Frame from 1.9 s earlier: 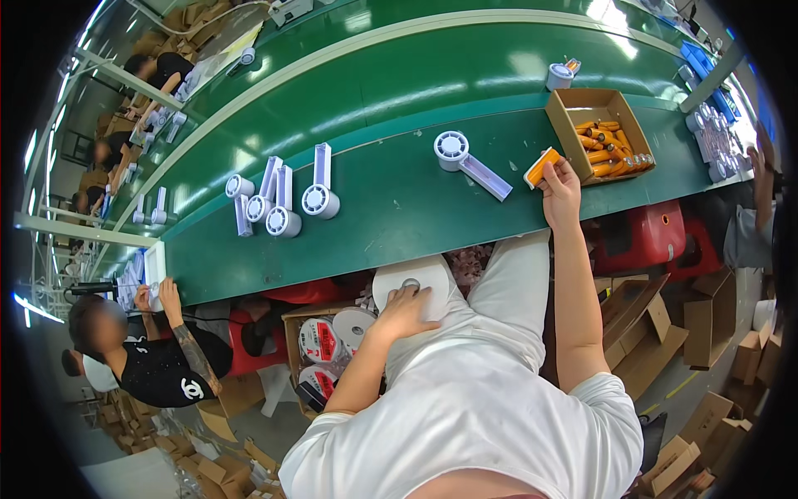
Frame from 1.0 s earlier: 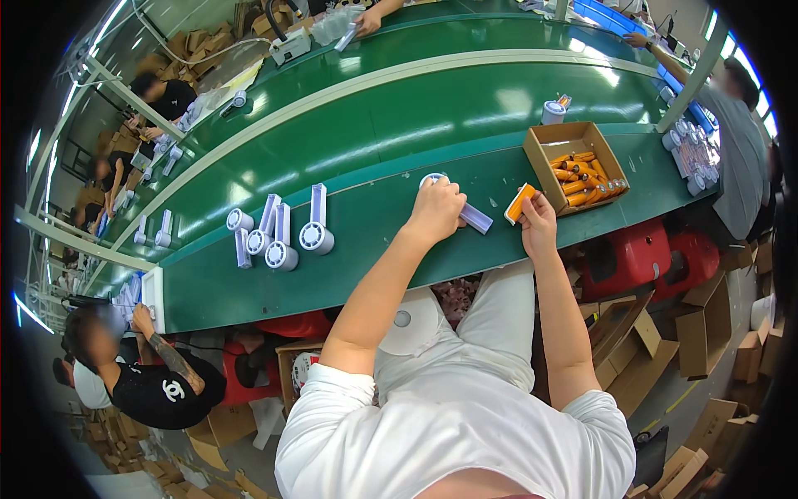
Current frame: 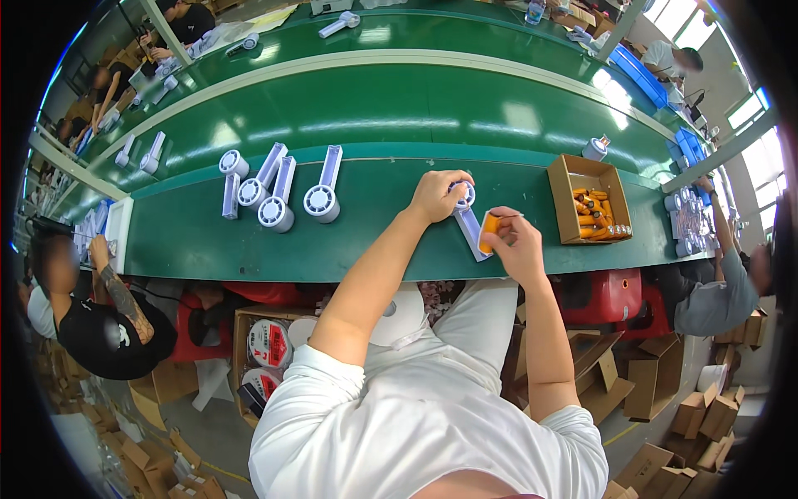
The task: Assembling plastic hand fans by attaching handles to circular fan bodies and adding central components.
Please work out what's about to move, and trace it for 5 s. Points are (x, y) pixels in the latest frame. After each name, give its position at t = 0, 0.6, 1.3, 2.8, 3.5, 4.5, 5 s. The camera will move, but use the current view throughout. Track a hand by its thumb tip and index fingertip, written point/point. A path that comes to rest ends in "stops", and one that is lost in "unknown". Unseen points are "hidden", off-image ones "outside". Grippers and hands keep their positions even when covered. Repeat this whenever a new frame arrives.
lavender plastic hand fan: (468, 218) (461, 217) (564, 117) stops
lavender plastic hand fan: (324, 191) (324, 191) (324, 191) (468, 204) (469, 203) (478, 202) (478, 202)
orange battery: (489, 232) (472, 230) hidden hidden hidden hidden hidden
orange battery: hidden hidden hidden hidden (607, 187) (543, 266) (529, 305)
white foam tape roll: (389, 309) (389, 309) (389, 309) (389, 309) (389, 309) (385, 308) (449, 271)
left hand: (466, 188)/(470, 186) (465, 192)/(470, 186) (453, 178)/(460, 157) (455, 199)/(465, 173) (459, 192)/(460, 163) (408, 343)/(403, 301) (468, 328)/(429, 246)
right hand: (488, 233)/(497, 209) (472, 236)/(471, 215) (516, 208)/(516, 207) (559, 213)/(559, 209) (611, 187)/(612, 186) (554, 258)/(549, 224) (509, 299)/(497, 303)

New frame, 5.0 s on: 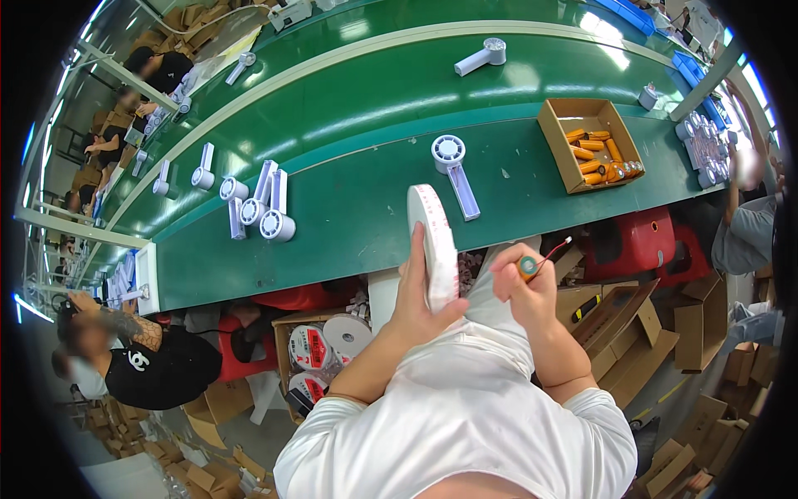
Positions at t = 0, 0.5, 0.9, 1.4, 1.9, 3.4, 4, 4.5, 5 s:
lavender plastic hand fan: (455, 172) (455, 172) (455, 172) (455, 172) (455, 172) (455, 172) (484, 179) stops
orange battery: (527, 268) (474, 307) (487, 262) (475, 266) (517, 221) (525, 174) (537, 170) (523, 182) (473, 190)
white foam tape roll: (433, 247) (401, 239) (408, 238) (415, 236) (440, 266) (395, 290) stops
left hand: (468, 301)/(415, 225) (448, 283)/(381, 228) (453, 275)/(400, 219) (464, 282)/(434, 222) (483, 320)/(474, 255) (457, 270)/(464, 259) (478, 174)/(475, 164) (460, 151)/(464, 142) (461, 153)/(465, 144)
right hand: (502, 265)/(494, 271) (456, 309)/(465, 307) (482, 272)/(480, 242) (472, 273)/(476, 240) (515, 223)/(523, 205) (531, 169)/(526, 161) (543, 168)/(539, 159) (526, 178)/(531, 157) (473, 195)/(473, 177)

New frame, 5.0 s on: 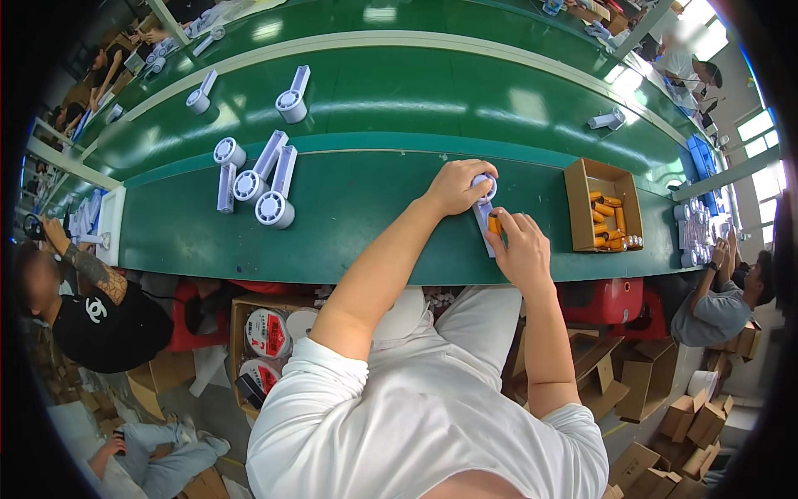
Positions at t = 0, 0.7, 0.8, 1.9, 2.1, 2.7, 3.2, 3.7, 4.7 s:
lavender plastic hand fan: (484, 210) (447, 86) stops
lavender plastic hand fan: (293, 97) (293, 97) (293, 97) (483, 214) stops
orange battery: hidden hidden hidden hidden hidden (616, 238) (622, 221) (546, 294) (482, 311)
white foam tape roll: (382, 302) (382, 302) (382, 302) (382, 302) (382, 302) (383, 304) (381, 303) (434, 285) (417, 262)
left hand: (490, 185)/(494, 176) (484, 177)/(485, 144) (482, 175)/(484, 145) (451, 212)/(479, 187) (454, 209)/(488, 181) (386, 315)/(385, 294) (405, 333)/(401, 293) (448, 324)/(420, 252) (455, 317)/(441, 259)
right hand: (492, 231)/(497, 213) (529, 213)/(529, 214) (528, 214)/(529, 214) (522, 214)/(521, 214) (522, 212)/(521, 211) (610, 239)/(619, 243) (637, 223)/(638, 209) (532, 294)/(513, 274) (471, 321)/(484, 292)

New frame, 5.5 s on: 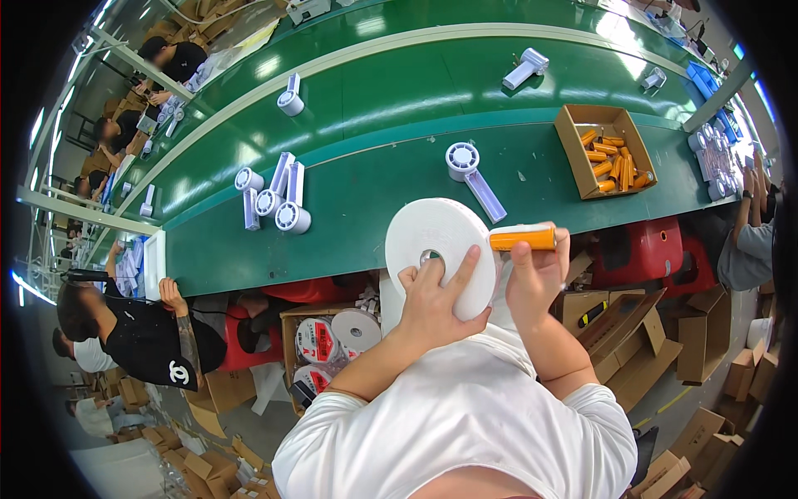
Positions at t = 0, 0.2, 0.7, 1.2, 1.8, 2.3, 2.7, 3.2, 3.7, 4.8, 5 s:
lavender plastic hand fan: (473, 177) (473, 177) (473, 177) (471, 178) (484, 182) (487, 185) (461, 173) (457, 178) (454, 179) (399, 138) (360, 110)
orange battery: (522, 238) (563, 170) (534, 177) (534, 178) (536, 180) (534, 179) (534, 180) (490, 196) (473, 197) (438, 145) (374, 99)
white foam tape roll: (438, 258) (440, 290) (414, 294) stops
left hand: (482, 311)/(476, 247) (452, 348)/(474, 285) (434, 330)/(429, 296) (466, 209)/(471, 195) (478, 192)/(477, 182) (480, 192)/(479, 185) (466, 152)/(458, 139) (459, 152)/(459, 141) (461, 154)/(460, 142) (403, 128)/(383, 126) (397, 132)/(352, 127)
right hand: (532, 239)/(538, 226) (566, 169)/(563, 162) (540, 172)/(534, 165) (539, 171)/(534, 165) (539, 173)/(536, 168) (538, 173)/(535, 167) (539, 174)/(540, 159) (490, 193)/(497, 170) (466, 196)/(473, 175) (518, 182)/(519, 171) (532, 187)/(531, 187)

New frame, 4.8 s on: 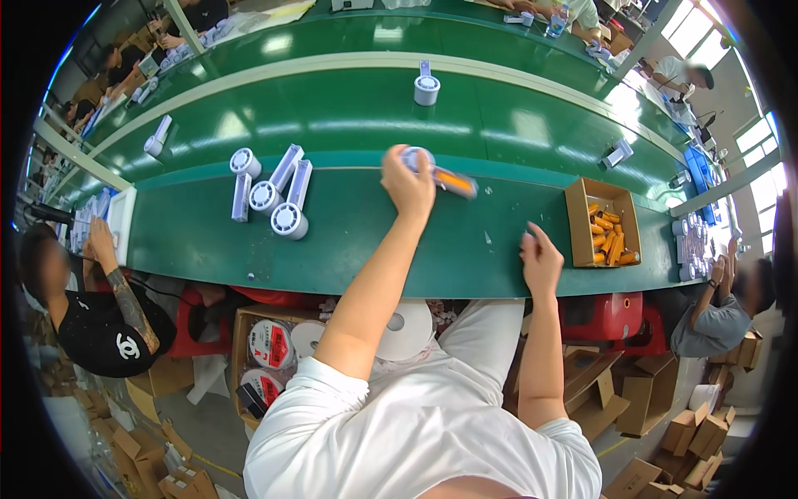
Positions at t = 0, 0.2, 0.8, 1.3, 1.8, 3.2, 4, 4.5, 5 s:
lavender plastic hand fan: (435, 173) (409, 130) (480, 94) (496, 113) stops
lavender plastic hand fan: (426, 85) (426, 85) (426, 85) (532, 98) (513, 243) (484, 234) stops
orange battery: (454, 183) (401, 118) hidden hidden hidden hidden hidden hidden hidden
orange battery: hidden hidden hidden hidden hidden (585, 251) (479, 344) (487, 325) (545, 286)
white foam tape roll: (398, 323) (398, 323) (398, 323) (398, 323) (398, 323) (392, 324) (428, 282) (422, 279) (450, 308)
left hand: (425, 157)/(404, 149) (414, 158)/(371, 140) (391, 100)/(382, 75) (460, 109)/(443, 95) (437, 230)/(454, 200) (417, 359)/(419, 318) (455, 322)/(415, 257) (456, 331)/(437, 269) (467, 360)/(479, 301)
right hand: (521, 238)/(523, 227) (531, 245)/(530, 243) (517, 252)/(518, 253) (514, 252)/(515, 255) (521, 250)/(521, 250) (597, 259)/(607, 239) (463, 344)/(469, 335) (484, 332)/(489, 305) (538, 294)/(548, 273)

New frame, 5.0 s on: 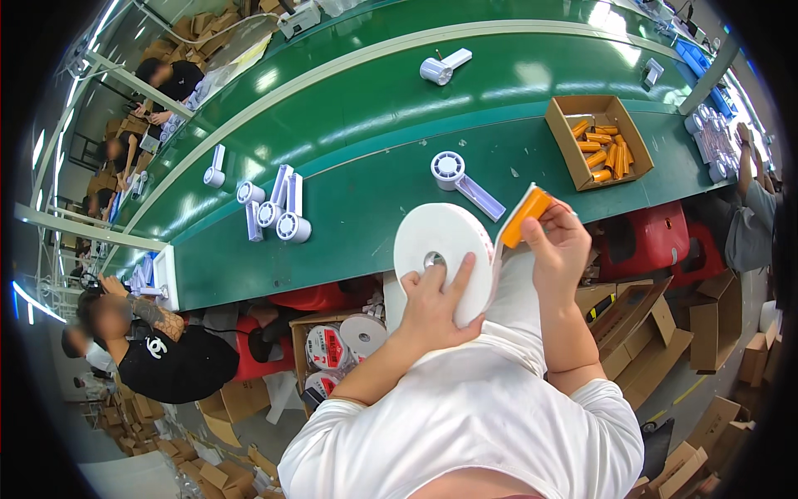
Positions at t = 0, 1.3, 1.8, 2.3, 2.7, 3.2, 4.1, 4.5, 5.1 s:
lavender plastic hand fan: (463, 183) (463, 183) (469, 185) (474, 190) (469, 184) (462, 191) (458, 191) (462, 188) (424, 115)
orange battery: (525, 217) (531, 188) (534, 186) (540, 188) (540, 184) (483, 201) (478, 207) (479, 203) (419, 102)
white foam tape roll: (441, 263) (426, 293) stops
left hand: (476, 313)/(465, 249) (474, 215)/(473, 203) (465, 161)/(463, 155) (484, 193)/(481, 176) (465, 163)/(466, 147) (455, 163)/(457, 147) (453, 165)/(455, 148) (456, 163)/(457, 144) (436, 135)/(421, 110)
right hand: (516, 227)/(527, 203) (533, 186)/(534, 169) (537, 185)/(539, 168) (545, 182)/(546, 168) (544, 181)/(548, 163) (482, 201)/(480, 178) (481, 213)/(472, 193) (487, 212)/(485, 191) (531, 175)/(535, 179)

